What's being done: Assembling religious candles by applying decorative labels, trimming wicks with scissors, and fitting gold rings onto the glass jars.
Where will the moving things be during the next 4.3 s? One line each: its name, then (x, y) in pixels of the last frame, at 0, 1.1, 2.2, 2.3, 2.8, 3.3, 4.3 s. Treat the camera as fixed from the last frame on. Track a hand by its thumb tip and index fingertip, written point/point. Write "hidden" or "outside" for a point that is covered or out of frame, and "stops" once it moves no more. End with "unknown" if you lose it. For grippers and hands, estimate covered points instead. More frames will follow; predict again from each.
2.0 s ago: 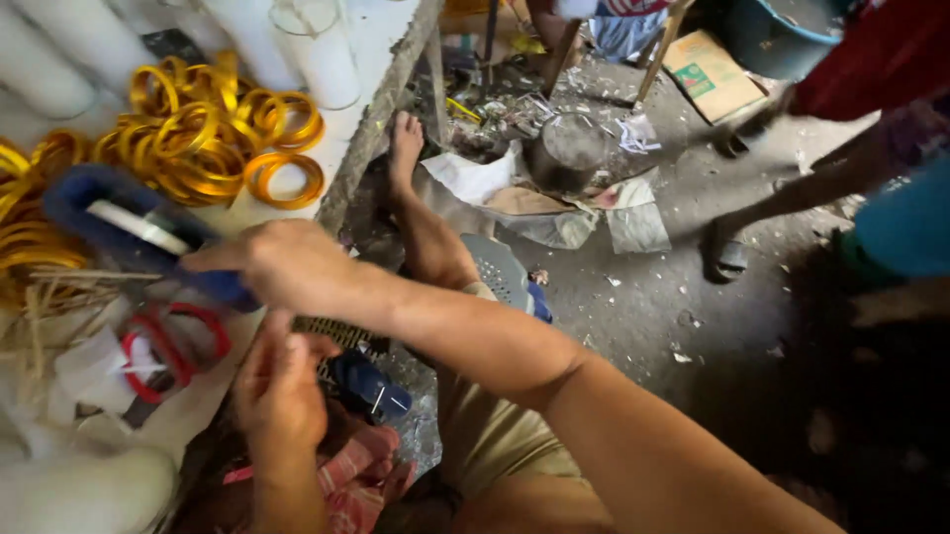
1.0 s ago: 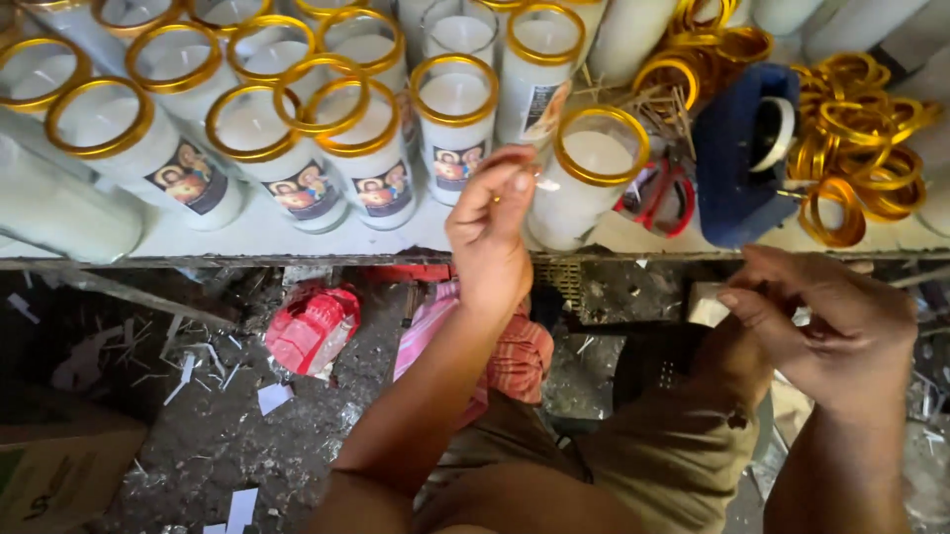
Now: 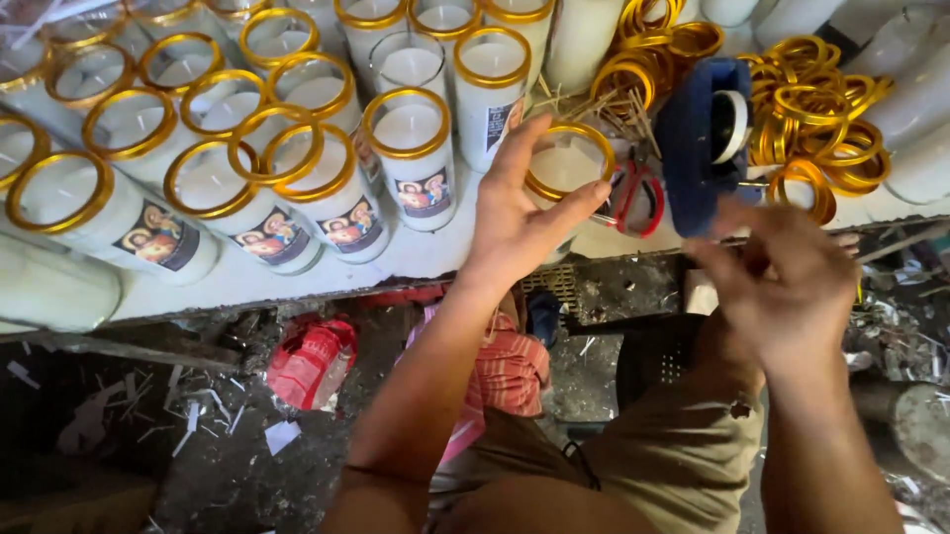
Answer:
strip of clear tape: (631, 230) (608, 189) (605, 204) (606, 184) hidden hidden hidden
left hand: (598, 187)/(551, 118) (593, 214)/(544, 136) (591, 227)/(515, 132) (584, 229)/(520, 131) (573, 240)/(542, 121) (575, 219)/(538, 119) (761, 273)/(781, 245)
right hand: (685, 237)/(715, 223) (616, 199)/(616, 178) (631, 196)/(653, 203) (614, 178)/(635, 172) (628, 168)/(624, 144) (616, 163)/(609, 133) (816, 400)/(860, 394)

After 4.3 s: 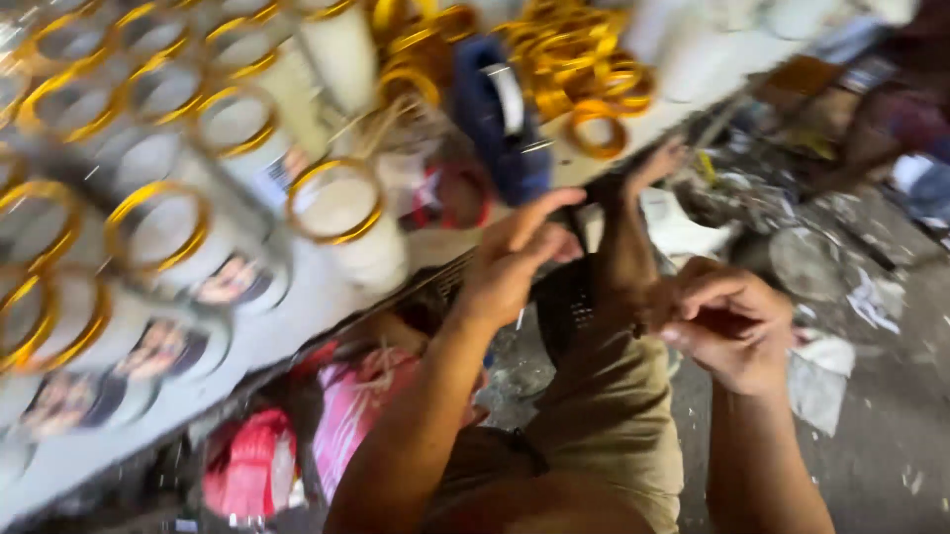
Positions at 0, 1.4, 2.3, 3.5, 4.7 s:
white glass candle with gold rim: (350, 227) (350, 227) (350, 227) (350, 227) (304, 242)
strip of clear tape: hidden (539, 133) (506, 244) (385, 236) (355, 260)
left hand: (559, 234)/(574, 197) (514, 302)/(507, 253) (516, 282)/(501, 230) (293, 197)/(255, 182) (377, 280)/(237, 204)
right hand: (644, 326)/(671, 307) (537, 150)/(534, 115) (516, 246)/(500, 192) (485, 272)/(475, 242) (372, 260)/(342, 209)

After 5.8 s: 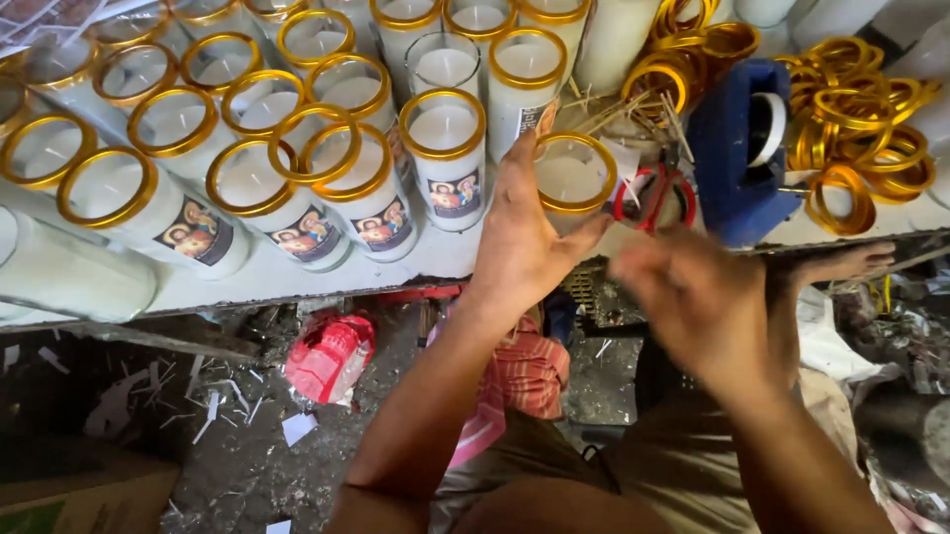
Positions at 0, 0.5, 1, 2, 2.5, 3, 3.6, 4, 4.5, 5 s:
white glass candle with gold rim: (570, 188) (572, 192) (545, 188) (475, 167) (475, 167) (507, 157) (454, 140) stops
plain white glass candle: (442, 64) (442, 64) (442, 64) (418, 48) (457, 6) (680, 115) (560, 205) (561, 178) (572, 178) (579, 179)
gold ring: (839, 199) (839, 199) (839, 199) (839, 199) (839, 199) (839, 199) (839, 199) (839, 199) (854, 189) (864, 161)
strip of clear tape: (612, 237) (615, 186) hidden hidden hidden hidden hidden hidden hidden hidden
left hand: (605, 219)/(530, 126) (601, 236)/(556, 124) (523, 234)/(485, 221) (505, 244)/(491, 228) (493, 239)/(481, 229) (545, 219)/(472, 163) (481, 199)/(424, 169) (560, 228)/(495, 170) (588, 233)/(534, 160) (598, 239)/(527, 156)
right hand: (621, 260)/(619, 254) (613, 189)/(640, 150) (549, 242)/(578, 177) (399, 86)/(439, 91) outside (696, 76)/(732, 64) (566, 186)/(578, 184) (621, 177)/(627, 145) (829, 232)/(827, 224) (902, 174)/(922, 145)

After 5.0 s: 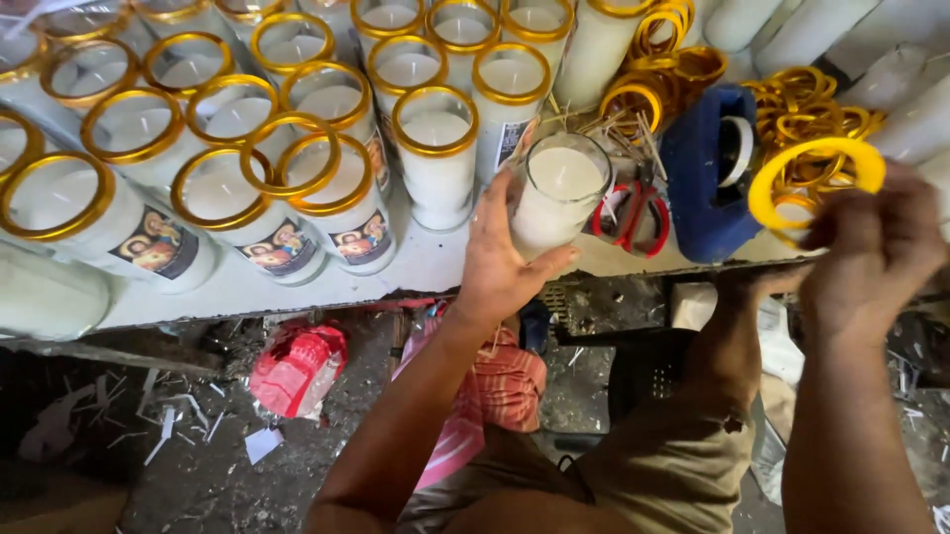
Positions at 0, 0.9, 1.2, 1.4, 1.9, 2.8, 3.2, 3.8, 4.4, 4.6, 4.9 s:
plain white glass candle: (557, 193) (572, 195) (572, 207) stops
gold ring: (815, 184) (582, 173) stops
strip of clear tape: hidden hidden hidden hidden hidden hidden hidden (725, 284) (628, 246) (632, 232) (628, 223)
left hand: (575, 252)/(506, 170) (599, 224)/(556, 143) (592, 226)/(561, 147) (585, 233)/(561, 145) (565, 224)/(530, 134) (779, 318)/(791, 285) (758, 327)/(755, 277) (714, 298)/(713, 278) (509, 213)/(519, 203) (519, 197)/(526, 188) (530, 175)/(508, 156)
right hand: (847, 197)/(865, 171) (592, 141)/(585, 133) (601, 146)/(591, 140) (622, 164)/(617, 147) (701, 208)/(733, 168) (837, 407)/(862, 381) (761, 227)/(766, 209) (726, 300)/(745, 254) (729, 293)/(757, 251) (731, 271)/(757, 234) (711, 274)/(732, 238)

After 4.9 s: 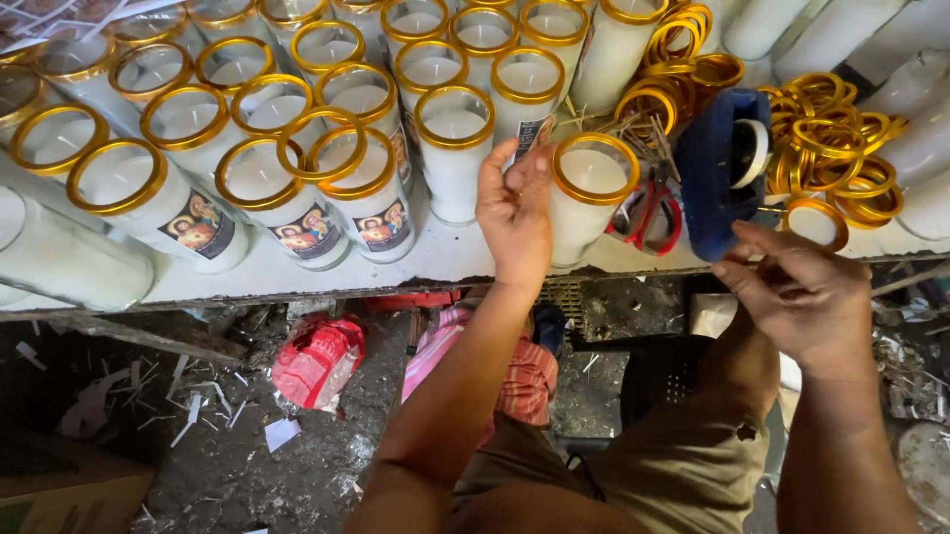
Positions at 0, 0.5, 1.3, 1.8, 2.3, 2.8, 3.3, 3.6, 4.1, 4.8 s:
plain white glass candle: (585, 197) (597, 180) (590, 180) (580, 201) (584, 199) (581, 222) (587, 224) (587, 225) (594, 221) (611, 199)
gold ring: (595, 168) (601, 165) (595, 165) (587, 179) (587, 183) (590, 198) (598, 206) (596, 208) (607, 195) (621, 181)
strip of clear tape: (638, 212) (671, 246) (663, 256) (648, 156) (603, 239) (633, 210) (624, 256) (640, 237) hidden hidden
left hand: (544, 164)/(525, 146) (645, 185)/(568, 121) (636, 187)/(571, 125) (621, 214)/(579, 122) (622, 246)/(575, 130) (595, 266)/(627, 152) (609, 259)/(641, 172) (604, 257)/(638, 173) (599, 262)/(598, 120) (636, 233)/(598, 137)
right hand: (720, 264)/(741, 228) (699, 289)/(718, 249) (687, 306)/(722, 258) (653, 172)/(673, 136) (620, 261)/(630, 216) (626, 215)/(623, 197) (632, 271)/(638, 264) (658, 232)/(677, 236) (651, 212)/(663, 171) (625, 203)/(659, 153)

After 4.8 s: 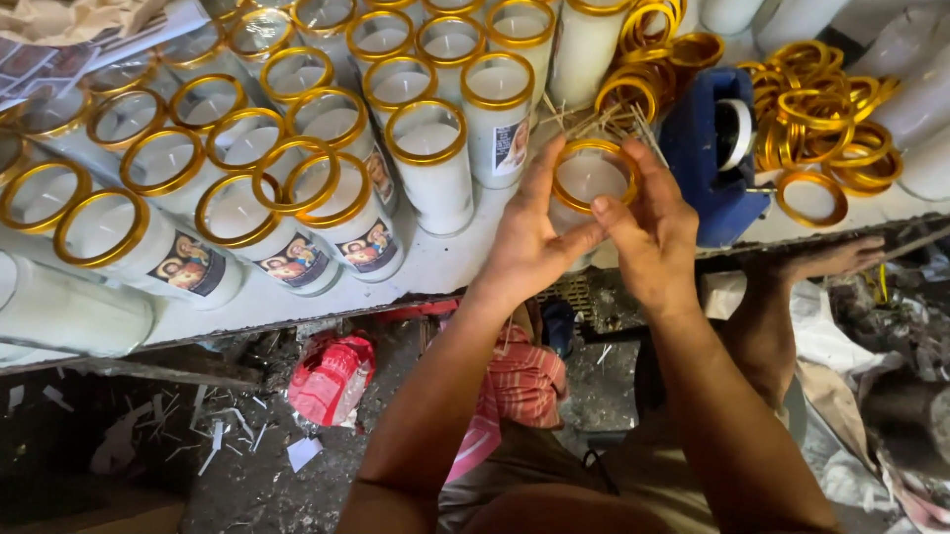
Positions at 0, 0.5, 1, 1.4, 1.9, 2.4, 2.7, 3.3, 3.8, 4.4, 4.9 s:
plain white glass candle: (589, 196) (582, 206) (580, 204) (580, 204) (580, 204) (580, 204) (580, 204) (580, 204) (598, 200) (597, 204) (565, 210)
gold ring: (595, 177) (591, 176) (589, 175) (589, 175) (589, 175) (589, 175) (589, 175) (589, 175) (602, 180) (602, 183) (566, 194)
strip of clear tape: hidden hidden hidden hidden hidden (702, 266) (641, 276) (626, 234) (651, 272) (651, 164) (596, 250)
left hand: (612, 229)/(564, 137) (585, 246)/(527, 164) (732, 307)/(746, 259) (750, 291)/(769, 270) (753, 297)/(755, 261) (691, 285)/(696, 265) (530, 237)/(538, 229) (541, 164)/(539, 153) (616, 237)/(602, 200) (609, 232)/(588, 204) (592, 243)/(523, 155)
right hand: (597, 201)/(627, 147) (753, 169)/(772, 143) (848, 267)/(902, 256) (797, 297)/(822, 278) (752, 209)/(747, 187) (694, 285)/(710, 236) (714, 299)/(734, 254) (695, 292)/(708, 256) (673, 325)/(687, 295) (668, 182)/(662, 171) (597, 273)/(594, 243)

